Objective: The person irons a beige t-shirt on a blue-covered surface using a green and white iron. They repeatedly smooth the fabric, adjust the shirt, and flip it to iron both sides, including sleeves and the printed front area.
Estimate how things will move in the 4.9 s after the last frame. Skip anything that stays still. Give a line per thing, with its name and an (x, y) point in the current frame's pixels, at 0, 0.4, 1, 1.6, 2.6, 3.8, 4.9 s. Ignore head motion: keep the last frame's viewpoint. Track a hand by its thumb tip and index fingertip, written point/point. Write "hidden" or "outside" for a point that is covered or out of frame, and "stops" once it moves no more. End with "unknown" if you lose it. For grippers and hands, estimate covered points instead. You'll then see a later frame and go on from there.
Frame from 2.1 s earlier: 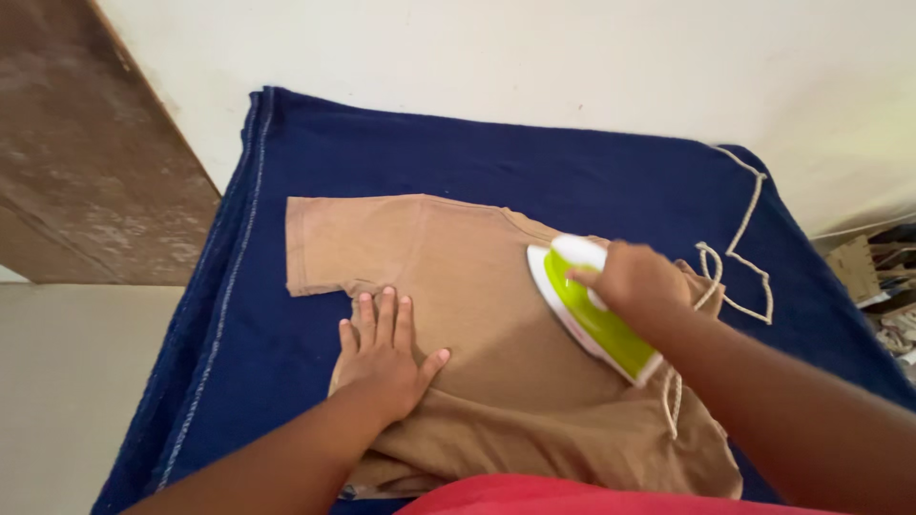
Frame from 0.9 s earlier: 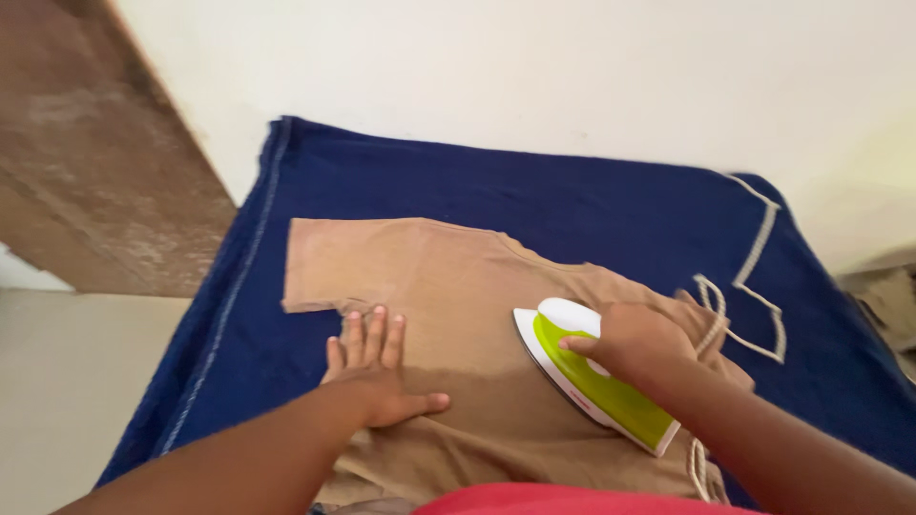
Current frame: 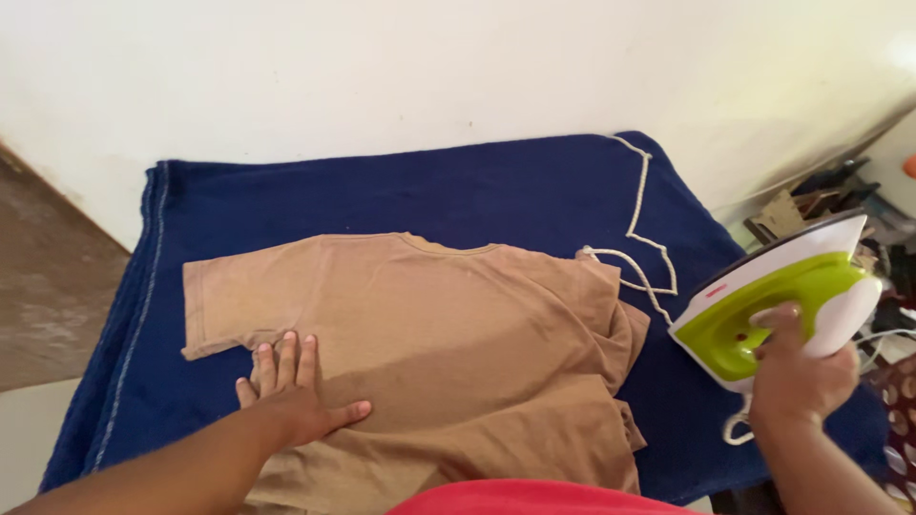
green and white iron: (773, 308) (799, 251) (668, 313) stops
beige printed t-shirt: (437, 365) (437, 365) (437, 365) (385, 372) (408, 370) (379, 408) (393, 188)
left hand: (368, 407)/(306, 336) (368, 410)/(305, 338) (364, 416)/(301, 341) (475, 330)/(492, 350) (310, 367)/(347, 333) (102, 467)/(148, 464) (97, 207)/(40, 171)
right hand: (782, 308)/(791, 315) (783, 259)/(818, 245) (736, 366)/(794, 384) (464, 385)/(473, 378) (633, 252)/(601, 245) (598, 308)/(581, 318) (678, 220)/(669, 196)

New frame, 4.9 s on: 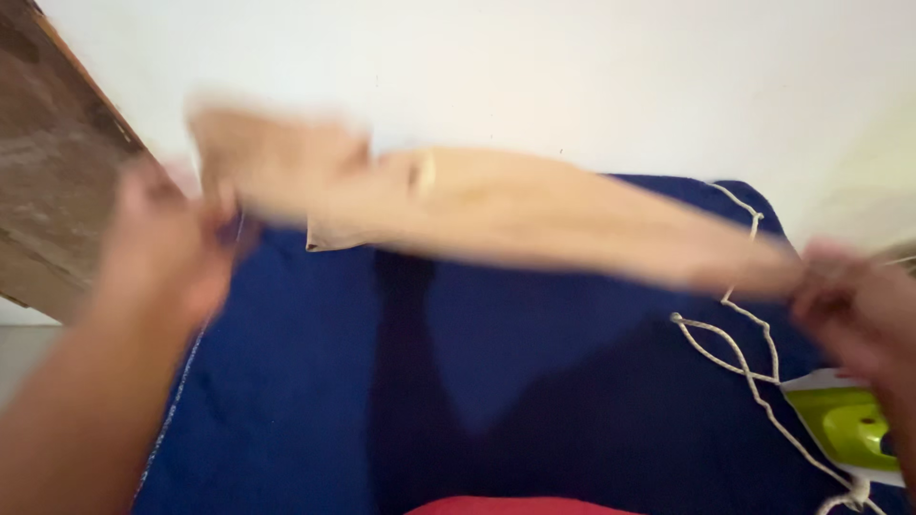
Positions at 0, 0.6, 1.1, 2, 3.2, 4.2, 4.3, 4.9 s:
beige printed t-shirt: (479, 207) (484, 314) (467, 243) (471, 297) (475, 300) (473, 295) (467, 291) (469, 300)
left hand: (221, 201)/(178, 161) (290, 326)/(257, 306) (227, 142)/(251, 147) (196, 411)/(194, 404) (273, 251)/(263, 252) (300, 384)/(272, 323) (291, 371)/(274, 338) (256, 463)/(268, 436)
right hand: (807, 293)/(797, 263) (707, 438)/(708, 434) (766, 156)/(755, 141) (715, 417)/(708, 406) (665, 259)/(678, 272) (680, 419)/(704, 383) (632, 405)/(655, 368) (362, 405)/(353, 346)

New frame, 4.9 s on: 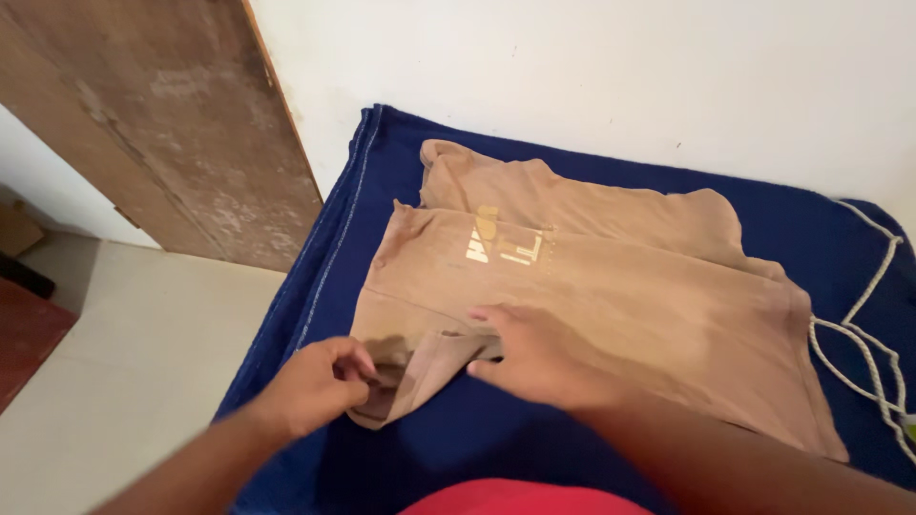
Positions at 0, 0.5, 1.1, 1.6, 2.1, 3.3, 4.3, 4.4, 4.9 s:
green and white iron: (909, 426) (909, 426) (909, 426) outside outside (421, 363) (364, 397) stops
left hand: (362, 403)/(374, 380) (361, 430)/(354, 433) (464, 401)/(448, 330) (485, 423)/(477, 362) (390, 370)/(373, 361) (381, 377)/(376, 385) (318, 355)/(317, 329) (314, 340)/(318, 315) (336, 344)/(356, 327)
right hand: (478, 369)/(471, 310) (520, 439)/(511, 440) outside outside (911, 271)/outside (442, 338)/(476, 325) (370, 399)/(408, 366) (376, 406)/(418, 375) (392, 430)/(439, 396)

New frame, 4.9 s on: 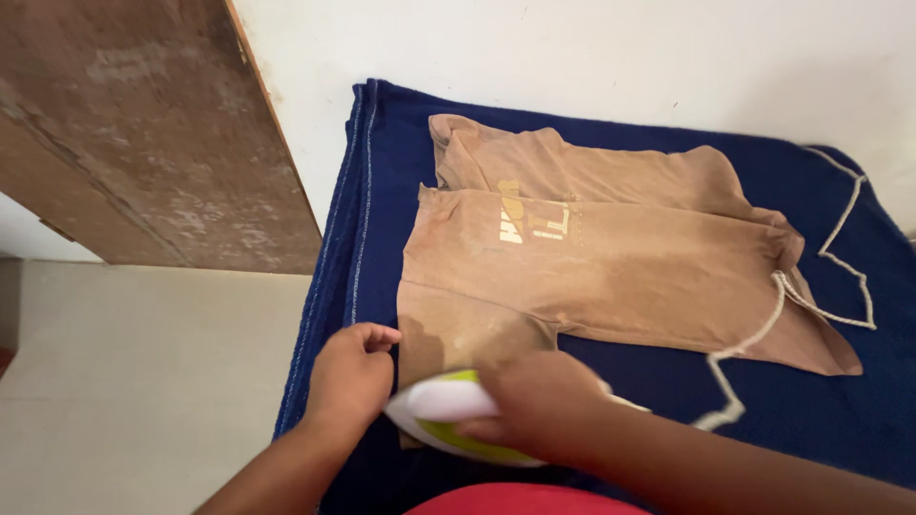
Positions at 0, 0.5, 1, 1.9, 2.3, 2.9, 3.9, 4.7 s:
green and white iron: (479, 418) (676, 430) outside (823, 346) (715, 317) (806, 346) (700, 336) (650, 321)
beige printed t-shirt: (601, 257) (601, 257) (601, 257) (601, 257) (601, 257) (601, 257) (575, 259) (558, 265)
left hand: (374, 357)/(389, 335) (430, 343)/(429, 335) (509, 348)/(489, 335) (430, 322)/(378, 320) (389, 309)/(340, 316) (399, 333)/(351, 327) (380, 334)/(351, 345) (376, 274)/(362, 284)
right hand: (467, 437)/(499, 392) (651, 423)/(668, 394) outside (793, 305)/(827, 318) (687, 303)/(697, 279) (753, 309)/(785, 314) (663, 323)/(681, 300) (617, 305)/(646, 295)

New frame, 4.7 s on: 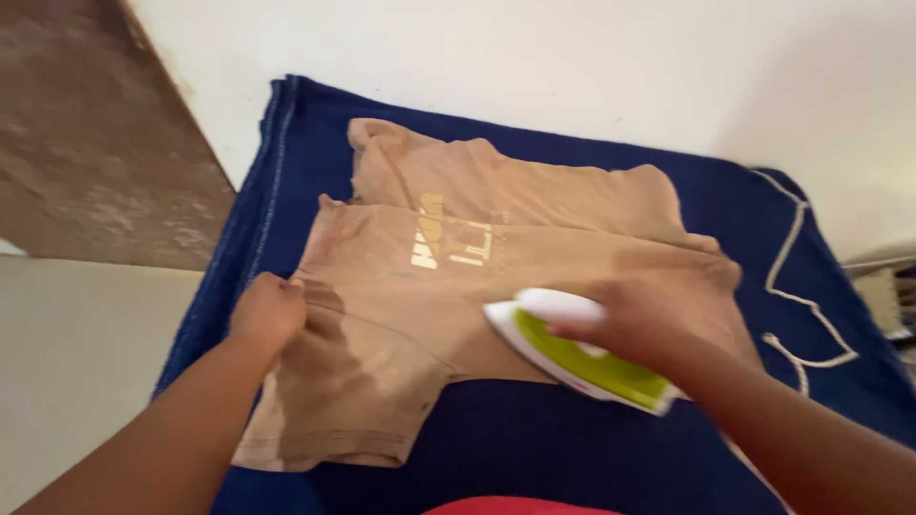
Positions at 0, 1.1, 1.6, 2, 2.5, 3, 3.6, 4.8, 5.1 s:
green and white iron: (580, 351) (363, 285) (436, 326) (364, 283) (649, 354) (705, 372) (799, 439) (647, 378) (781, 423)
left hand: (301, 280)/(288, 289) (290, 314)/(285, 316) (288, 324)/(288, 326) (283, 320)/(282, 322) (421, 332)/(403, 291) (463, 360)/(437, 305) (460, 358)/(435, 303) (408, 379)/(397, 371) (405, 377)/(395, 367)
right hand: (547, 332)/(583, 319) (313, 260)/(359, 252) (392, 303)/(436, 289) (325, 273)/(371, 254) (622, 307)/(661, 316) (683, 323)/(726, 334) (773, 371)/(819, 403) (624, 373)/(640, 345) (742, 390)/(778, 383)

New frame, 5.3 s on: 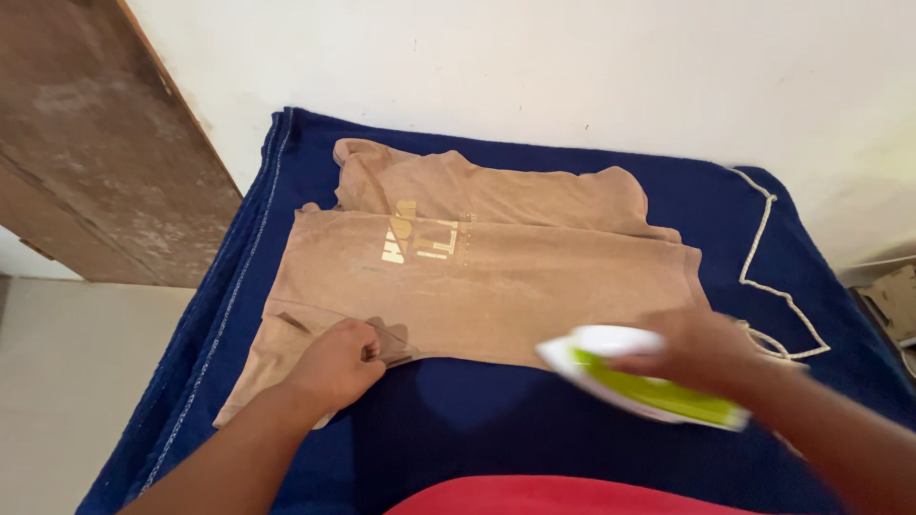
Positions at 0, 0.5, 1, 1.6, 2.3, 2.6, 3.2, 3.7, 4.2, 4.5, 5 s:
green and white iron: (641, 376) (606, 365) (716, 316) (745, 331) (547, 281) (659, 299) (548, 264) (702, 297) (527, 274) (541, 279) (564, 290)
left hand: (376, 365)/(368, 357) (378, 360)/(369, 356) (393, 386)/(401, 326) (399, 385)/(408, 326) (390, 386)/(402, 329) (395, 388)/(406, 330) (396, 389)/(406, 332) (398, 376)/(396, 326) (360, 346)/(338, 275) stops
right hand: (610, 369)/(639, 346) (580, 343)/(600, 329) (694, 265)/(732, 291) (721, 281)/(763, 304) (521, 267)/(561, 256) (626, 268)/(666, 270) (524, 248)/(559, 241) (664, 266)/(706, 270) (498, 263)/(533, 247) (511, 264)/(546, 253) (539, 269)/(577, 266)

